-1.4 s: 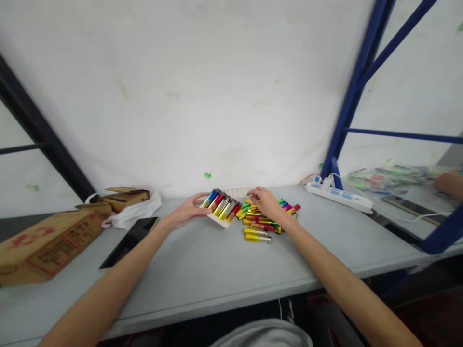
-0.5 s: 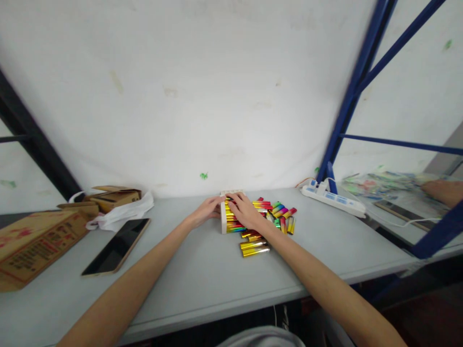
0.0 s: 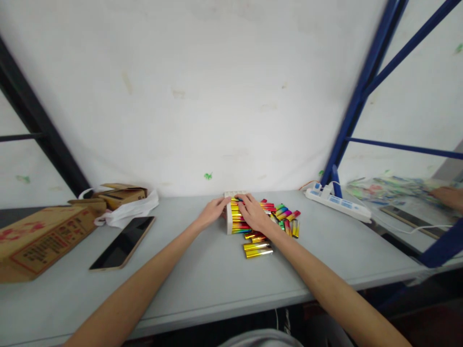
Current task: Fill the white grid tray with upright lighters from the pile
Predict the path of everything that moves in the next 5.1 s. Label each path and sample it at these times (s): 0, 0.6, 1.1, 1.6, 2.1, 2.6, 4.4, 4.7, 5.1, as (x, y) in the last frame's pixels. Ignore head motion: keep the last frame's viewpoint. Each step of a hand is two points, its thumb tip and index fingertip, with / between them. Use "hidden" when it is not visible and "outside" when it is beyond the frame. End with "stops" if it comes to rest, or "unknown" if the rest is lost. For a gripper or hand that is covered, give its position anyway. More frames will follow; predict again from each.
white grid tray: (229, 215) (230, 216) (229, 217) (228, 217) (229, 217) (225, 218) (219, 213) (217, 212) (207, 199)
left hand: (233, 197)/(233, 205) (229, 198)/(233, 202) (229, 198)/(232, 203) (228, 198)/(231, 206) (231, 198)/(232, 203) (229, 198)/(230, 204) (220, 195)/(222, 202) (216, 193)/(220, 199) (201, 188)/(196, 190)
right hand: (240, 203)/(234, 197) (236, 202)/(235, 196) (239, 202)/(240, 203) (250, 202)/(247, 201) (234, 207)/(233, 201) (245, 205)/(241, 206) (229, 218)/(230, 217) (225, 228)/(229, 223) (232, 216)/(232, 213)

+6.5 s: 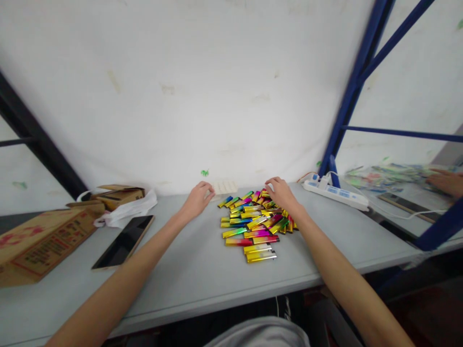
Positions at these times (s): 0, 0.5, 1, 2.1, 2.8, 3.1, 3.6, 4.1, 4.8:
white grid tray: (224, 186) (201, 227) (219, 218) (230, 218) (231, 218) (231, 219) (231, 219) (231, 218) (228, 216)
magenta and gold lighter: hidden hidden (261, 192) (246, 198) (244, 200) (237, 197) (223, 205) (221, 206) (219, 205)
left hand: (214, 194)/(214, 195) (190, 240)/(187, 240) (208, 229)/(206, 221) (228, 229)/(223, 213) (224, 232)/(222, 214) stops
right hand: (267, 186)/(264, 185) (258, 198)/(253, 201) (259, 191)/(256, 193) (241, 187)/(244, 203) (239, 190)/(242, 205) (233, 196)/(232, 199) (222, 206)/(223, 202) (220, 205)/(220, 202) (231, 243)/(233, 236)

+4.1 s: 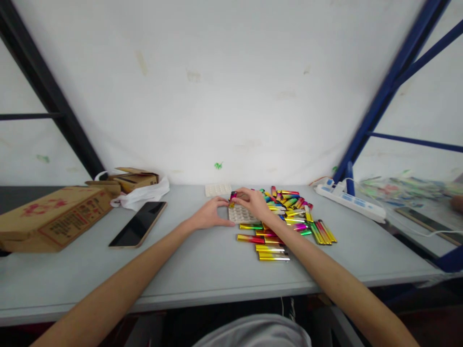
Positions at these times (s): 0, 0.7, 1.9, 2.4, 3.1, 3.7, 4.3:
red and gold lighter: (250, 238) (248, 237) (247, 195) (248, 200) (248, 199) (235, 199) (229, 202)
right hand: (233, 199)/(233, 195) (242, 237)/(244, 230) (244, 185)/(248, 200) (244, 192)/(250, 205) (244, 190)/(251, 203) (233, 198)/(233, 198) (234, 210)/(238, 209)

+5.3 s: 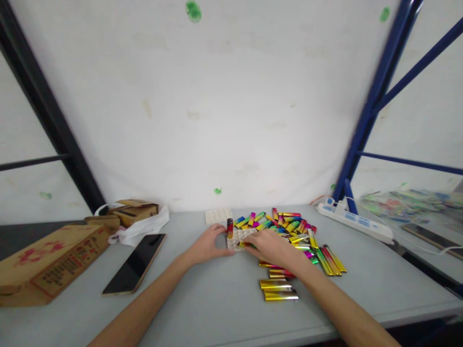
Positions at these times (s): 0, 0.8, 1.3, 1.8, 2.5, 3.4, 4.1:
green and gold lighter: (250, 245) (253, 226) (251, 226) (249, 234) (235, 235) (228, 232) (228, 232)
pink and gold lighter: hidden hidden hidden hidden hidden (267, 254) (252, 232)
right hand: (246, 247)/(247, 246) (240, 230)/(247, 231) (249, 216)/(250, 234) (245, 221)/(250, 240) (235, 227)/(241, 234) (263, 271)/(262, 262) (254, 221)/(254, 221)

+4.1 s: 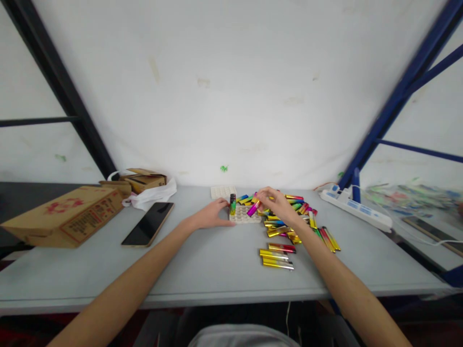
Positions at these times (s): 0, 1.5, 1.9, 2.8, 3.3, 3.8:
pink and gold lighter: (255, 207) (252, 209) (251, 210) (234, 211) stops
right hand: (258, 197)/(257, 198) (241, 206)/(250, 217) (241, 209)/(249, 218) (234, 211)/(237, 214) (247, 216)/(249, 219) (278, 236)/(275, 234)

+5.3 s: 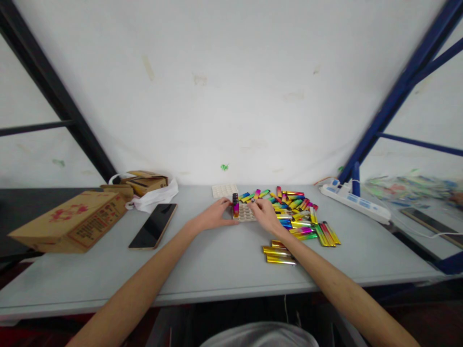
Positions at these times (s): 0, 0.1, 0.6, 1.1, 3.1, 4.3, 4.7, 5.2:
white grid tray: (247, 213) (246, 214) (246, 214) (245, 214) (246, 213) (248, 222) stops
silver and gold lighter: (253, 204) (252, 204) (243, 213) (237, 214) (235, 222) stops
pink and gold lighter: hidden hidden hidden hidden (254, 206) (244, 205) stops
right hand: (248, 203)/(256, 213) (248, 202)/(256, 212) (239, 207)/(244, 214) (236, 214)/(239, 213) (251, 194)/(256, 211) (244, 204)/(245, 200) (243, 207)/(242, 206) (267, 202)/(261, 201)

